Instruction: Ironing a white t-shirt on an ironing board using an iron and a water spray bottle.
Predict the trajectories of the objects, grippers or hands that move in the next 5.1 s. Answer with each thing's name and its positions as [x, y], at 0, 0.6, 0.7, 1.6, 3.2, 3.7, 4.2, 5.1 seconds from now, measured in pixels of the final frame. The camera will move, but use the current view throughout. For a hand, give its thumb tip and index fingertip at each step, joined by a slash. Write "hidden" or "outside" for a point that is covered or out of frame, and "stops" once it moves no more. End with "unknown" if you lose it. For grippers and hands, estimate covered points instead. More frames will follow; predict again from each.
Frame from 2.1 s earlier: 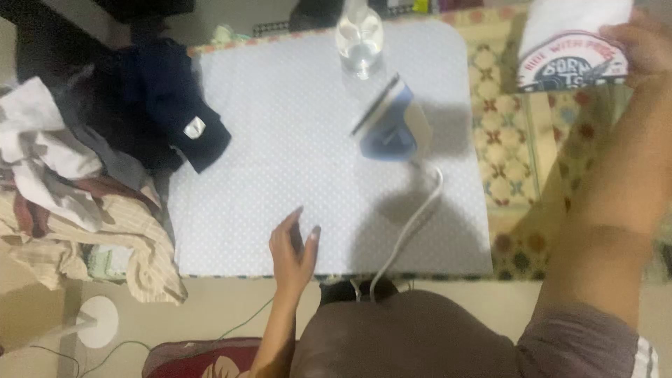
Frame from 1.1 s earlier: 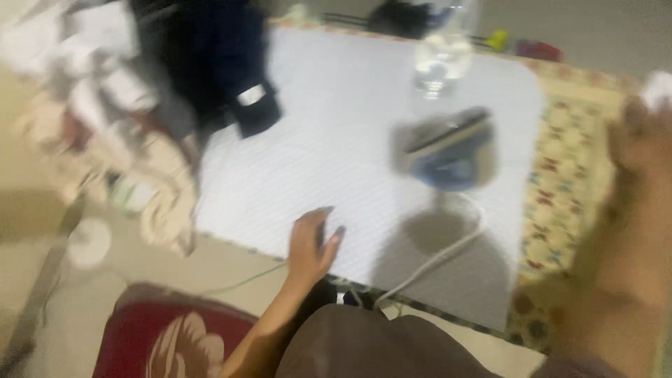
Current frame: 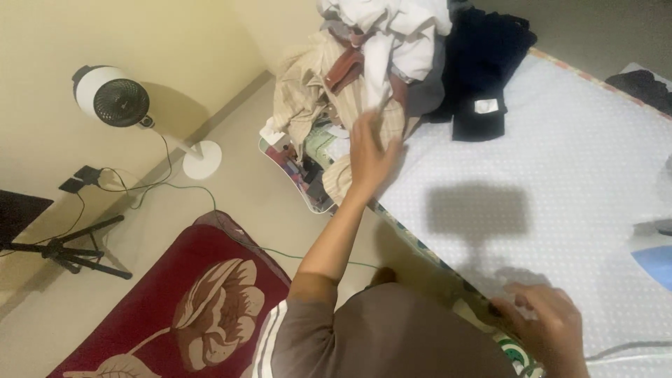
white Spider-Man t-shirt: [397, 40] [411, 56] [421, 71] [491, 247] [478, 238] [632, 221] [629, 256] [522, 250]
left hand: [398, 138]/[373, 110] [461, 152]/[477, 139] [478, 189]/[500, 180] [456, 230]/[464, 209] [443, 214]/[449, 201] [479, 109]/[479, 89] [594, 69]/[600, 41] [396, 253]/[389, 244]
right hand: [492, 299]/[509, 290] [476, 287]/[497, 264] [472, 283]/[516, 249] [561, 344]/[612, 337] [523, 324]/[568, 299] unknown

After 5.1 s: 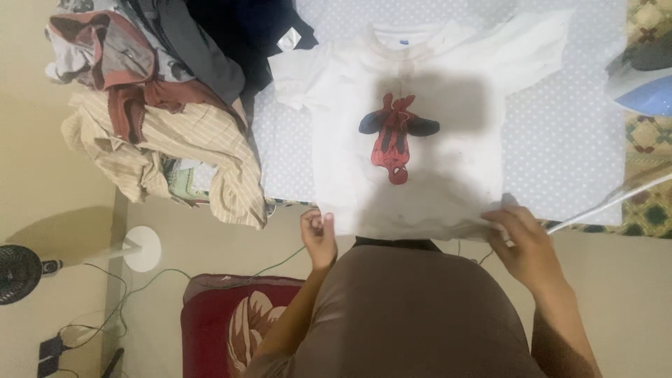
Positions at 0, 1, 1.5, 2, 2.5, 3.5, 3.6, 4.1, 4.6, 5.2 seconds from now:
clear water spray bottle: outside outside outside outside outside [381, 121] [391, 119] [498, 153] [576, 191] [550, 196]
left hand: [332, 216]/[321, 213] [317, 136]/[309, 123] [309, 79]/[288, 65] [330, 47]/[325, 37] [279, 48]/[264, 39] [289, 79]/[287, 83] stops
right hand: [485, 242]/[482, 219] [538, 99]/[550, 98] [517, 45]/[518, 40] [524, 17]/outside outside [387, 84]/[391, 98] [402, 85]/[403, 93] [493, 126]/[493, 125] [586, 154]/[583, 156] [547, 160]/[541, 159]

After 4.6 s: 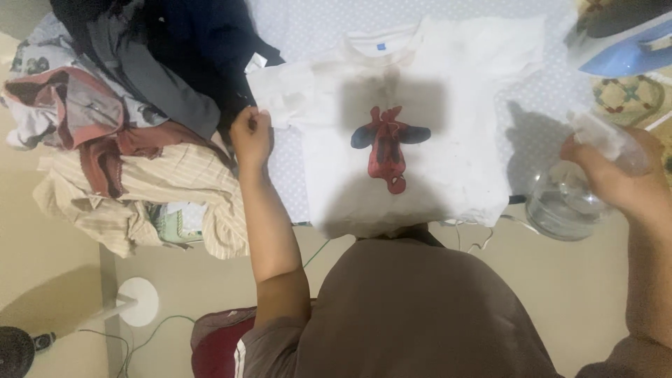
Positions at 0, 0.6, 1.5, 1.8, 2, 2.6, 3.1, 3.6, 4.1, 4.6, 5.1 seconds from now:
white Spider-Man t-shirt: [394, 131] [394, 131] [394, 131] [394, 131] [394, 131] [394, 131] [394, 131] [388, 135] [385, 139] [376, 130] [377, 131]
clear water spray bottle: [572, 191] [548, 199] [500, 245] [471, 241] [475, 194] [295, 10] [296, 1] stops
left hand: [264, 112]/[263, 115] [264, 112]/[263, 115] [264, 121]/[264, 124] [264, 122]/[263, 125] [264, 120]/[262, 123] [262, 111]/[258, 124] [268, 104]/[262, 119] [250, 101]/[253, 115] [382, 106]/[378, 86] [483, 64]/[481, 59] [502, 30]/[499, 30]
right hand: [571, 149]/[569, 151] [537, 160]/[530, 159] [478, 234]/[474, 229] [445, 243]/[443, 238] [440, 190]/[441, 182] outside [421, 92]/[421, 77] [520, 86]/[518, 82] [506, 69]/[515, 71] [502, 76]/[512, 77] [501, 82]/[508, 87]

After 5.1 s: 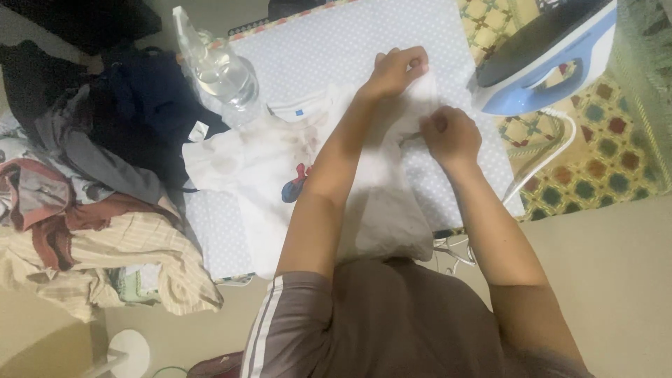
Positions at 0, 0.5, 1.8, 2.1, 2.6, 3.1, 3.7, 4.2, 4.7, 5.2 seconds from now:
blue and white iron: [548, 63] [548, 63] [431, 82] [414, 104] [418, 110] [407, 111] [401, 97] [400, 98] [435, 79] [476, 57]
left hand: [424, 70]/[422, 69] [425, 70]/[420, 67] [218, 139]/[214, 130] [216, 139]/[213, 131] [206, 143]/[201, 134] [209, 147]/[201, 138] [208, 145]/[200, 135] [210, 146]/[201, 136] [223, 150]/[208, 136] [230, 152]/[219, 143]
right hand: [425, 120]/[433, 124] [437, 117]/[438, 116] [436, 57]/[456, 29] [400, 73]/[421, 57] [413, 86]/[438, 70] [412, 88]/[436, 67] [413, 76]/[439, 56] [420, 75]/[449, 60] unknown

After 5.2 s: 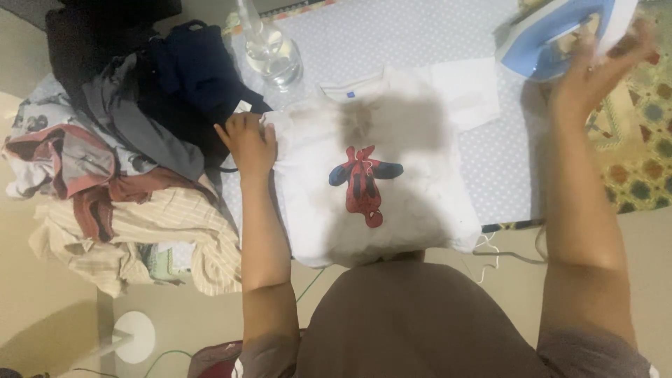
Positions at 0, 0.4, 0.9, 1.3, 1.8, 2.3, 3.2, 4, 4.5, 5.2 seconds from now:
white Spider-Man t-shirt: [373, 168] [374, 166] [335, 167] [217, 129] [338, 167] [328, 161] stops
blue and white iron: [567, 37] [587, 56] [587, 56] [587, 56] [587, 56] [543, 83] [463, 149] [465, 150] [457, 137] [462, 148]
left hand: [270, 126]/[260, 116] [274, 130]/[268, 123] [125, 166]/[118, 154] [65, 238]/[56, 224] [286, 235]/[288, 227] [398, 213]/[396, 197] [417, 228]/[418, 198] [417, 227]/[419, 198] [416, 224]/[418, 195] [414, 231]/[418, 199]
right hand: [588, 54]/[645, 35] [464, 63]/[461, 50] unknown

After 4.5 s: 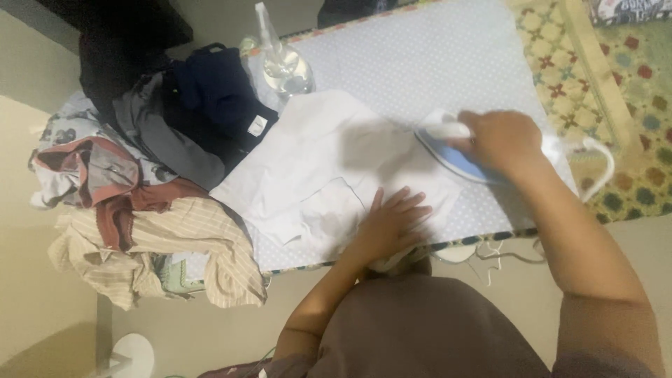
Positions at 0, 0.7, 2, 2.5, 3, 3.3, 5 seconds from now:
white Spider-Man t-shirt: [338, 176] [338, 176] [338, 176] [338, 176] [342, 182] [352, 186] hidden
blue and white iron: [467, 150] [471, 161] [552, 110] [575, 112] [597, 114] stops
left hand: [427, 238]/[427, 210] [425, 245]/[427, 213] [416, 243]/[419, 213] [435, 229]/[433, 195] [395, 247]/[398, 226] [368, 270]/[364, 275] unknown
right hand: [449, 140]/[461, 119] [452, 154]/[470, 135] [544, 85]/[575, 73] unknown

